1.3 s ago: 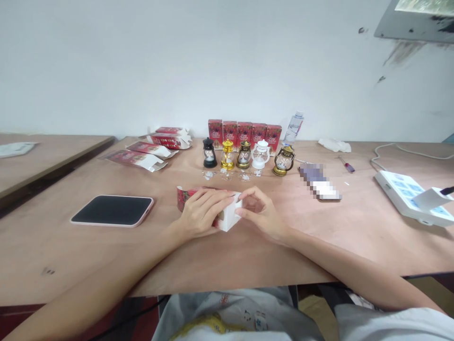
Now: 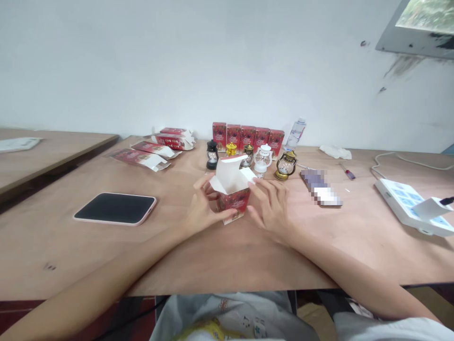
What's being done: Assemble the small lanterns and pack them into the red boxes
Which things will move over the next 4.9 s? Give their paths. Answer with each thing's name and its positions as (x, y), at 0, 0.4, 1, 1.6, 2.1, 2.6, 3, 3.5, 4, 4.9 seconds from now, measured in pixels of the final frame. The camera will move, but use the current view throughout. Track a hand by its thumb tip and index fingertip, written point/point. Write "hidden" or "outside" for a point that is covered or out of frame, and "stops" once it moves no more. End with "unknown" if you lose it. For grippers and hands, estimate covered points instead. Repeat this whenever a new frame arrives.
red cardboard lantern box: (233, 195) (237, 198) (237, 206) (237, 203) (238, 200) (237, 201) (236, 203) (232, 199) (288, 183) (283, 151)
large round brass lantern: (286, 166) (285, 166) (240, 168) (241, 175) (241, 182) (241, 189) hidden hidden hidden hidden
left hand: (234, 211)/(214, 176) (236, 214)/(217, 179) (237, 215)/(220, 180) (238, 216)/(221, 180) (239, 214)/(217, 175) (235, 215)/(229, 178) (235, 218)/(233, 184) (236, 211)/(220, 171) (235, 224)/(234, 196) (235, 224)/(234, 196)
right hand: (249, 207)/(249, 186) (279, 166)/(293, 149) (243, 158)/(250, 122) (236, 186)/(236, 159) (237, 179)/(232, 176) (254, 173)/(234, 175) (235, 185)/(230, 142) (232, 195)/(219, 173) (292, 177)/(283, 164) (268, 145)/(265, 135)

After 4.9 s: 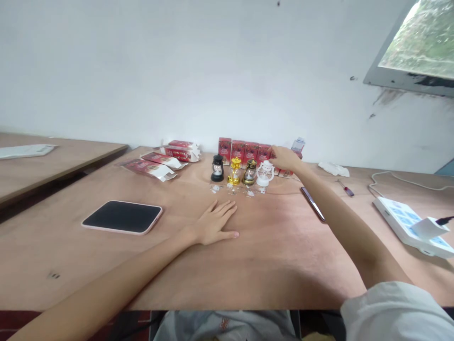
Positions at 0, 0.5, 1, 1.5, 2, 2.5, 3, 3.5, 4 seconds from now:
white lantern: (265, 174) (277, 169) (227, 215) (225, 209) (225, 208) (226, 209) (228, 212) (228, 210) (227, 206)
left hand: (239, 236)/(238, 208) (239, 234)/(238, 208) (242, 224)/(226, 188) (231, 212)/(229, 201) (233, 213)/(228, 201) (231, 213)/(228, 202) (231, 213)/(231, 204) (230, 211)/(228, 204) (227, 208)/(223, 200)
right hand: (271, 160)/(268, 151) (284, 164)/(284, 156) (230, 205)/(220, 214) (262, 192)/(258, 185) (264, 188)/(261, 187) (265, 190)/(262, 190) (260, 191)/(259, 192) (240, 210)/(240, 213) (249, 206)/(250, 208)

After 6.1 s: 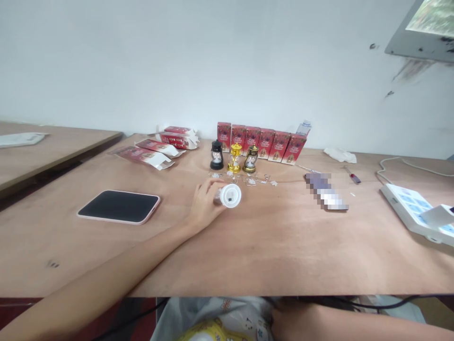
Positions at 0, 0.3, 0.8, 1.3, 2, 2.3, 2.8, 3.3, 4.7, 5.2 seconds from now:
white lantern: (228, 196) (233, 201) (232, 202) (232, 205) (232, 205) (233, 205) (233, 207) (232, 204) stops
left hand: (229, 199)/(226, 188) (230, 203)/(237, 185) (232, 215)/(236, 192) (239, 215)/(232, 194) (234, 212)/(239, 192) (235, 214)/(240, 194) (235, 214)/(240, 195) (234, 211)/(238, 193) stops

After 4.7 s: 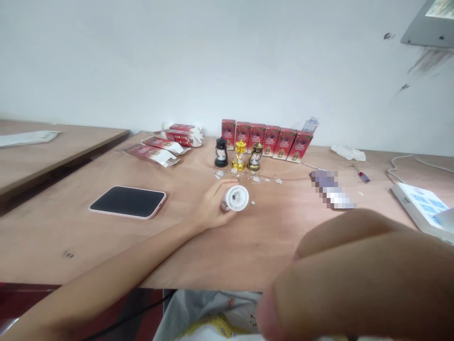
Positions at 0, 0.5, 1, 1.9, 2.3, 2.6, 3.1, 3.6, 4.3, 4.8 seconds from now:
white lantern: (236, 198) (236, 199) (236, 199) (235, 201) (231, 196) (233, 195) (234, 197) (241, 206) (241, 208) (242, 209)
small white battery cover: (279, 181) (279, 181) (279, 181) (279, 181) (279, 181) (279, 181) (276, 181) (249, 204) (251, 206) (250, 208)
silver button battery: (253, 203) (253, 203) (253, 203) (242, 196) hidden hidden hidden hidden hidden hidden
left hand: (238, 207)/(239, 188) (238, 208)/(241, 190) (239, 209)/(241, 189) (239, 207)/(242, 189) (235, 201)/(237, 185) (231, 202)/(236, 183) (233, 204)/(238, 187) (244, 213)/(244, 193) (247, 217)/(245, 196) (246, 219)/(246, 198)

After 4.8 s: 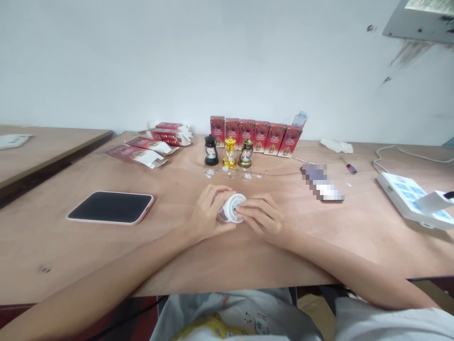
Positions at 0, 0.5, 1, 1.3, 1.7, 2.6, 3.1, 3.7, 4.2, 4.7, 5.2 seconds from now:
right hand: (242, 216)/(234, 214) (239, 219)/(238, 214) (239, 217)/(238, 213) (238, 219)/(238, 214) (237, 220)/(238, 215) (240, 216)/(241, 215) (242, 215)/(247, 210) (247, 214)/(239, 214) (246, 216)/(238, 214) (254, 191)/(252, 195) (249, 200)/(247, 202)

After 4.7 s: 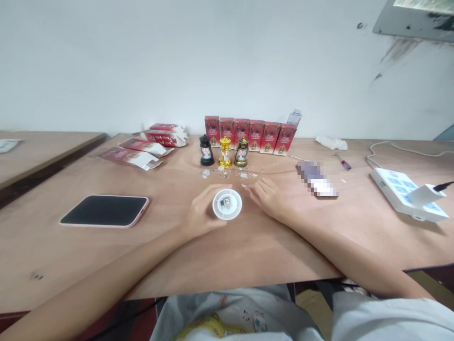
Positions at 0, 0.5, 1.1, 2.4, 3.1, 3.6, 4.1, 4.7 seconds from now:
white lantern: (226, 205) (229, 210) (230, 208) (222, 194) (220, 191) (227, 197) stops
left hand: (226, 213)/(230, 191) (234, 222)/(234, 193) (231, 213)/(237, 194) (221, 199)/(226, 181) (219, 192)/(225, 177) (230, 204)/(231, 183) stops
right hand: (250, 190)/(248, 194) (245, 199)/(243, 201) (239, 206)/(237, 206) (242, 197)/(241, 201) (242, 200)/(241, 205) (255, 194)/(243, 198) (248, 196)/(240, 197) (241, 203)/(238, 201)

